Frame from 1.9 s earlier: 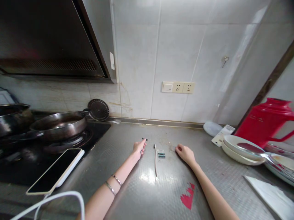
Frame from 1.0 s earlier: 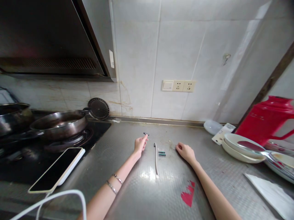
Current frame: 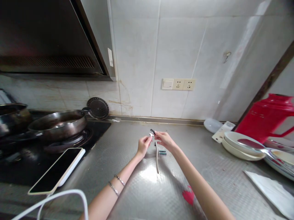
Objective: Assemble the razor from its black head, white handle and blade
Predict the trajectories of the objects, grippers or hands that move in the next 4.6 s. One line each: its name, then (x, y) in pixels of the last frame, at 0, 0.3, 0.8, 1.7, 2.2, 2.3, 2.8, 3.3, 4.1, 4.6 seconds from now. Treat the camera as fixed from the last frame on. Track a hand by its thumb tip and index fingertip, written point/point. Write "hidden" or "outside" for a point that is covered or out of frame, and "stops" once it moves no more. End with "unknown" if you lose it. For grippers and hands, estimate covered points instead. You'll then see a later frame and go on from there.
black razor head: (153, 131) (152, 133) (152, 138) stops
white toothbrush: (157, 158) (157, 158) (157, 158) (159, 151) (164, 132) (165, 134) stops
left hand: (152, 136)/(152, 142) (149, 134)/(150, 140) (149, 133)/(150, 139) (146, 133)/(150, 135) (152, 137)/(150, 136) (152, 137)/(150, 138) (155, 140)/(152, 139) (156, 140)/(152, 139) (154, 138)/(151, 137) (154, 137)/(150, 137)
right hand: (155, 131)/(153, 135) (152, 133)/(153, 137) (155, 133)/(155, 135) (160, 152)/(160, 157) (166, 135)/(163, 133) (165, 135)/(162, 134) (167, 136)/(165, 135) stops

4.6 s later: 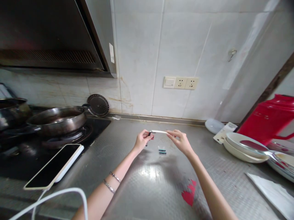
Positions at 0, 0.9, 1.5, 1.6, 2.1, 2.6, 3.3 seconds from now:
black and silver razor handle: (148, 136) (150, 136) (150, 137) (150, 138) (149, 138) (150, 131) (148, 126)
white toothbrush: (166, 133) (167, 132) (166, 134) (166, 135) (167, 134) (164, 132) (162, 129)
left hand: (154, 136)/(150, 135) (154, 136)/(151, 136) (156, 138)/(152, 137) (156, 138)/(152, 137) (154, 136)/(151, 135) (150, 130)/(153, 132) (149, 129)/(150, 130)
right hand: (168, 134)/(165, 132) (169, 133)/(166, 131) (167, 135)/(164, 133) (167, 135)/(164, 134) (168, 135)/(166, 133) (162, 137)/(161, 131) (163, 126)/(158, 129)

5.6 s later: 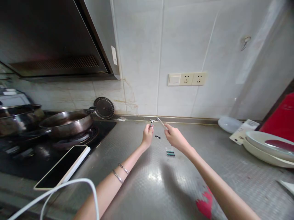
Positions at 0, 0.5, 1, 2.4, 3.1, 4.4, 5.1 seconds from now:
black and silver razor handle: (151, 125) (154, 126) (153, 126) hidden (154, 130) (156, 136) (155, 136)
white toothbrush: (166, 128) (166, 128) (166, 130) (168, 127) (175, 120) (171, 129) (173, 129)
right hand: (166, 130)/(162, 126) (167, 132)/(163, 129) (167, 132)/(163, 134) (169, 132)/(167, 134) (175, 121)/(174, 124) (168, 128)/(173, 134) (171, 128)/(177, 134)

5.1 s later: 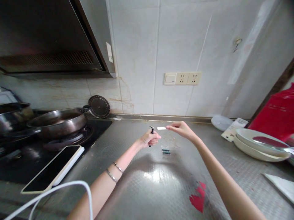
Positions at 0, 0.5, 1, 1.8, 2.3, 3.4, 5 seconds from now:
black and silver razor handle: (151, 134) (153, 133) (153, 132) (151, 127) (153, 128) (152, 127) (154, 130)
white toothbrush: (169, 128) (169, 128) (169, 128) (163, 131) (161, 141) (161, 140) (168, 124)
left hand: (162, 138)/(152, 139) (158, 132)/(154, 138) (158, 131)/(153, 138) (155, 129)/(151, 135) (157, 129)/(154, 136) (156, 128)/(154, 135) (158, 126)/(157, 131)

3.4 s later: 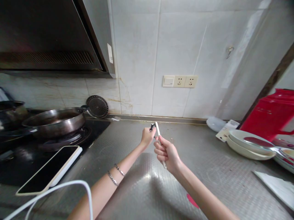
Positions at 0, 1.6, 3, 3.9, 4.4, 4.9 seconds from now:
white toothbrush: (160, 140) (167, 124) (165, 125) (165, 124) (172, 121) (165, 124)
right hand: (159, 135)/(160, 141) (163, 123)/(168, 130) (162, 125)/(167, 131) (163, 123)/(166, 129) (170, 120)/(172, 127) (163, 122)/(168, 129)

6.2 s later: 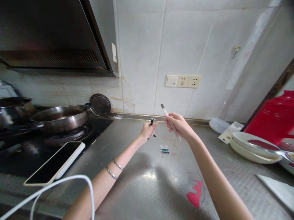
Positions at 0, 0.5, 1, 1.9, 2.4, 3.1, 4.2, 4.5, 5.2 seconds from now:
black and silver razor handle: (151, 124) (152, 126) (154, 125) (154, 123) (154, 125) (154, 124) (144, 118) (145, 119) (150, 126)
white toothbrush: (170, 122) (161, 128) (163, 129) (156, 137) (163, 129) (160, 130) (158, 156) (158, 159) (158, 159)
left hand: (159, 123)/(152, 129) (160, 124)/(153, 130) (161, 125)/(154, 131) (159, 124)/(153, 131) (160, 125)/(154, 131) (160, 124)/(154, 130) (151, 117)/(145, 121) (152, 118)/(146, 123) (158, 125)/(151, 130)
right hand: (164, 116)/(163, 118) (164, 131)/(158, 122) (163, 135)/(159, 122) (159, 139)/(155, 126) (163, 136)/(160, 124) (161, 133)/(160, 123) (159, 150)/(158, 150) (157, 147)/(160, 150) (166, 150)/(165, 150)

